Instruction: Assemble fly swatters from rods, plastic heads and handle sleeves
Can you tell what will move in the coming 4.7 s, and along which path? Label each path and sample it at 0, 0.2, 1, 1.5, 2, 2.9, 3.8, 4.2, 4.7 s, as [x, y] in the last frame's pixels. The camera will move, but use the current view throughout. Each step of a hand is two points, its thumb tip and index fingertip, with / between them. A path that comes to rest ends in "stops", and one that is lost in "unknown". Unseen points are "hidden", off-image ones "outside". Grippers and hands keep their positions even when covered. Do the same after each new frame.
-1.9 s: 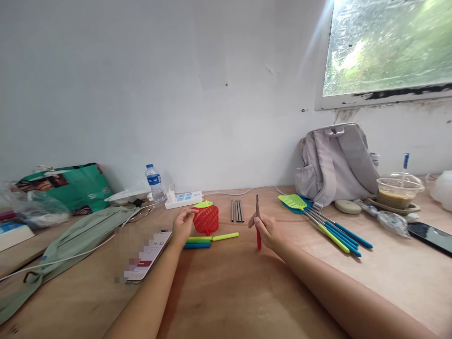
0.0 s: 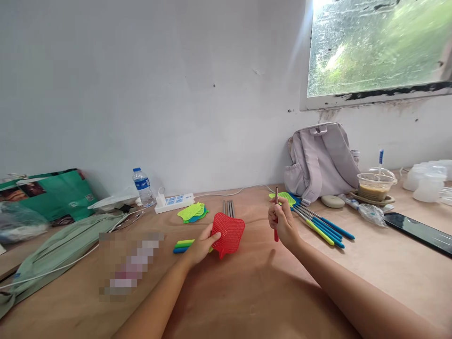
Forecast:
red swatter head: [227, 234] [224, 230] [206, 220] [207, 221] [208, 219] [224, 225] [201, 241] [270, 185] [282, 199]
metal rod with red handle: [276, 215] [269, 224] [254, 234] [257, 233] [266, 229] [279, 226] [252, 251] [312, 208] [323, 220]
left hand: [223, 233]/[226, 227] [220, 229]/[222, 222] [213, 224]/[211, 221] [216, 227]/[215, 223] [221, 229]/[219, 219] [214, 227]/[216, 222] [204, 231]/[206, 231] [217, 233]/[218, 234] [216, 239]/[226, 235]
right hand: [275, 207]/[271, 204] [270, 210]/[264, 211] [248, 233]/[240, 224] [249, 232]/[240, 224] [255, 231]/[256, 231] [263, 230]/[264, 229] [252, 254]/[244, 250] [297, 203]/[290, 199] [273, 220]/[266, 217]

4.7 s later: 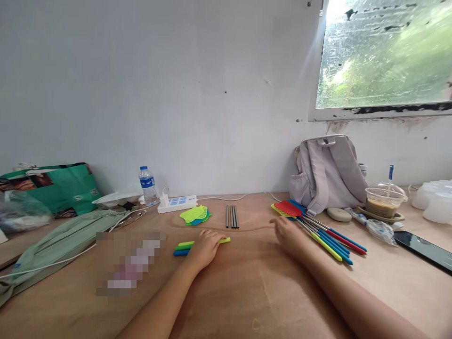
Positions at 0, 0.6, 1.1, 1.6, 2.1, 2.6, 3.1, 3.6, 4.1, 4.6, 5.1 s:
lime handle sleeve: [221, 241] [220, 234] [230, 245] [232, 247] [232, 248] [233, 247] [234, 249] [231, 251] [234, 248] [236, 250] [266, 246]
lime handle sleeve: [187, 244] [187, 244] [187, 244] [187, 244] [187, 244] [187, 244] [194, 227] [195, 226] [194, 237] [193, 241] [193, 241]
metal rod: [237, 217] [237, 217] [238, 217] [243, 186] [235, 206] [230, 218] [237, 220] [225, 228] [238, 219] [243, 224] [289, 222]
left hand: [219, 244]/[229, 240] [224, 234]/[224, 227] [234, 240]/[232, 239] [238, 245]/[230, 245] [237, 244]/[233, 245] [237, 244]/[234, 246] [189, 225]/[194, 221] [186, 229]/[195, 226] [186, 228]/[190, 227] [190, 226]/[193, 217] unknown
right hand: [278, 228]/[270, 225] [239, 229]/[238, 225] [247, 227]/[245, 225] [245, 206]/[241, 208] [232, 233]/[236, 234] [228, 211]/[231, 223] [235, 215]/[235, 230] [223, 225]/[225, 240] [235, 216]/[234, 232] [235, 226]/[233, 236] [277, 223]/[275, 232]

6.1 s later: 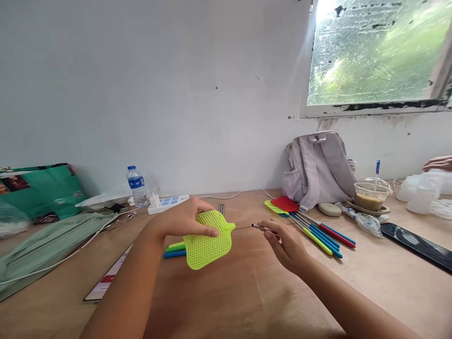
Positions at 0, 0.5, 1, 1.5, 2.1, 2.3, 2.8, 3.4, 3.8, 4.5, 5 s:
lime handle sleeve: [283, 240] [299, 237] [294, 241] [292, 247] [304, 223] [314, 228] [337, 240] stops
lime handle sleeve: [178, 245] [178, 245] [178, 245] [178, 245] [178, 245] [178, 245] [178, 245] [178, 245] [183, 244] [188, 238] [226, 250]
metal rod: [266, 230] [258, 240] [259, 247] [257, 251] [271, 217] [298, 206] [310, 221] stops
metal rod: [224, 209] [224, 209] [224, 209] [224, 209] [224, 209] [224, 209] [224, 209] [222, 216] [246, 220] [267, 223] [268, 236]
lime swatter head: [208, 239] [209, 248] [213, 255] [214, 256] [232, 212] [269, 188] [284, 203] stops
left hand: [217, 232]/[215, 227] [224, 246]/[221, 239] [229, 252]/[223, 248] [229, 256]/[223, 249] [208, 201]/[203, 198] [189, 192]/[185, 195] [191, 224]/[199, 221] [184, 241]/[192, 240] [188, 241]/[192, 243] [192, 236]/[198, 237] [227, 247]/[236, 247]
right hand: [268, 234]/[257, 226] [258, 242]/[252, 240] [255, 251]/[259, 251] [253, 254]/[259, 256] [278, 223]/[271, 217] [301, 213]/[295, 210] [253, 240]/[243, 231] [229, 227]/[229, 225] [259, 228]/[255, 230] [257, 231]/[261, 230] [256, 239]/[255, 238]

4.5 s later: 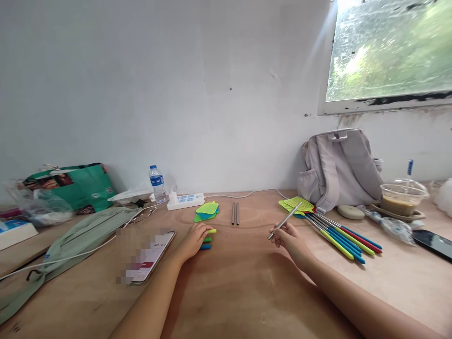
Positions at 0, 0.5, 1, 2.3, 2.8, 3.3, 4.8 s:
lime handle sleeve: [208, 232] [246, 244] [248, 244] [253, 264] [285, 249] [286, 253] [312, 237]
metal rod: [285, 221] [290, 232] [299, 243] [291, 256] [293, 226] [293, 231] [274, 232]
lime swatter head: [208, 207] [208, 207] [208, 207] [208, 207] [211, 210] [203, 198] [233, 237]
left hand: [209, 231]/[214, 232] [242, 243]/[251, 244] [244, 243]/[253, 244] [223, 218]/[225, 222] [213, 218]/[211, 210] [188, 199]/[194, 198] [235, 229]/[233, 225]
right hand: [271, 229]/[276, 229] [271, 237]/[270, 236] [279, 232]/[270, 244] [263, 252]/[251, 257] [271, 225]/[278, 239] [270, 229]/[280, 243] [274, 234]/[267, 231]

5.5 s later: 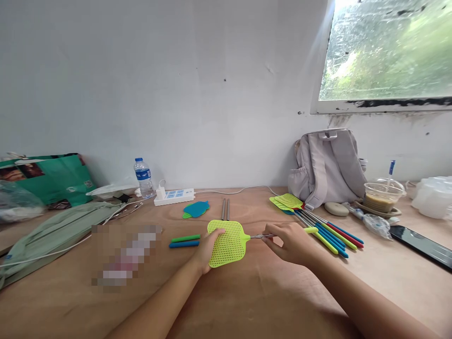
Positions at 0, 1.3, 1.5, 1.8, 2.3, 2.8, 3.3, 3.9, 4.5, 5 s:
lime handle sleeve: [306, 231] [323, 241] [325, 242] stops
metal rod: [269, 235] [288, 200] [306, 219] [306, 222] stops
metal rod: [228, 209] [228, 209] [228, 209] [228, 209] [228, 209] [230, 210] [242, 206] [266, 206] [278, 214] [266, 212]
lime swatter head: [227, 242] [259, 184] [286, 198] stops
blue handle sleeve: [184, 244] [184, 244] [184, 244] [184, 244] [184, 244] [184, 244] [184, 244] [195, 244] [241, 246] [248, 241]
left hand: [226, 229]/[229, 231] [193, 211]/[196, 213] [183, 210]/[184, 214] [185, 217]/[188, 219] [189, 235]/[192, 236] [195, 236]/[196, 238] [194, 236]/[195, 235] [205, 241]/[203, 238] [244, 240]/[242, 237] [251, 245]/[250, 242]
right hand: [267, 239]/[268, 241] [298, 210]/[291, 209] [312, 219]/[310, 222] [270, 228]/[265, 223] [229, 227]/[227, 220] [237, 218]/[236, 216] [245, 214]/[244, 214] [247, 208]/[248, 211] [259, 224]/[256, 226] [251, 231]/[249, 235]

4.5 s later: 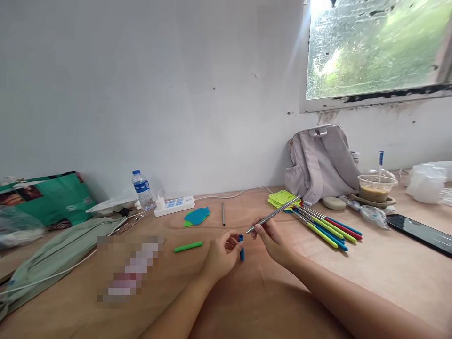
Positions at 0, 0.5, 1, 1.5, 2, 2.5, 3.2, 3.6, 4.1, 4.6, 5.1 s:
metal rod: [273, 215] [262, 214] [261, 215] [266, 213] [251, 223] [257, 219] [259, 217] [266, 217] [263, 216] [258, 224] [253, 230]
blue handle sleeve: [242, 249] [248, 243] [254, 255] [259, 251] [255, 255] [257, 252] [259, 253] [265, 243] [265, 243] hidden hidden
blue swatter head: [197, 216] [197, 216] [197, 216] [197, 215] [189, 221] [192, 224] [193, 219] [190, 218] [180, 213] [210, 226] [216, 230]
left hand: [245, 243]/[243, 240] [251, 247]/[251, 244] [197, 225]/[198, 230] [202, 231]/[201, 227] [203, 230]/[202, 229] [200, 233]/[198, 225] [192, 222]/[193, 220] [191, 221]/[192, 220] [179, 221]/[180, 218] [202, 220]/[204, 217] [212, 223]/[212, 220]
right hand: [257, 226]/[255, 228] [251, 233]/[249, 238] [253, 233]/[250, 225] [262, 223]/[256, 230] [250, 236]/[249, 247] [253, 232]/[254, 242] [256, 229]/[253, 219] [264, 223]/[264, 233] [262, 220]/[261, 232] [260, 229]/[260, 228] [257, 233]/[252, 229]

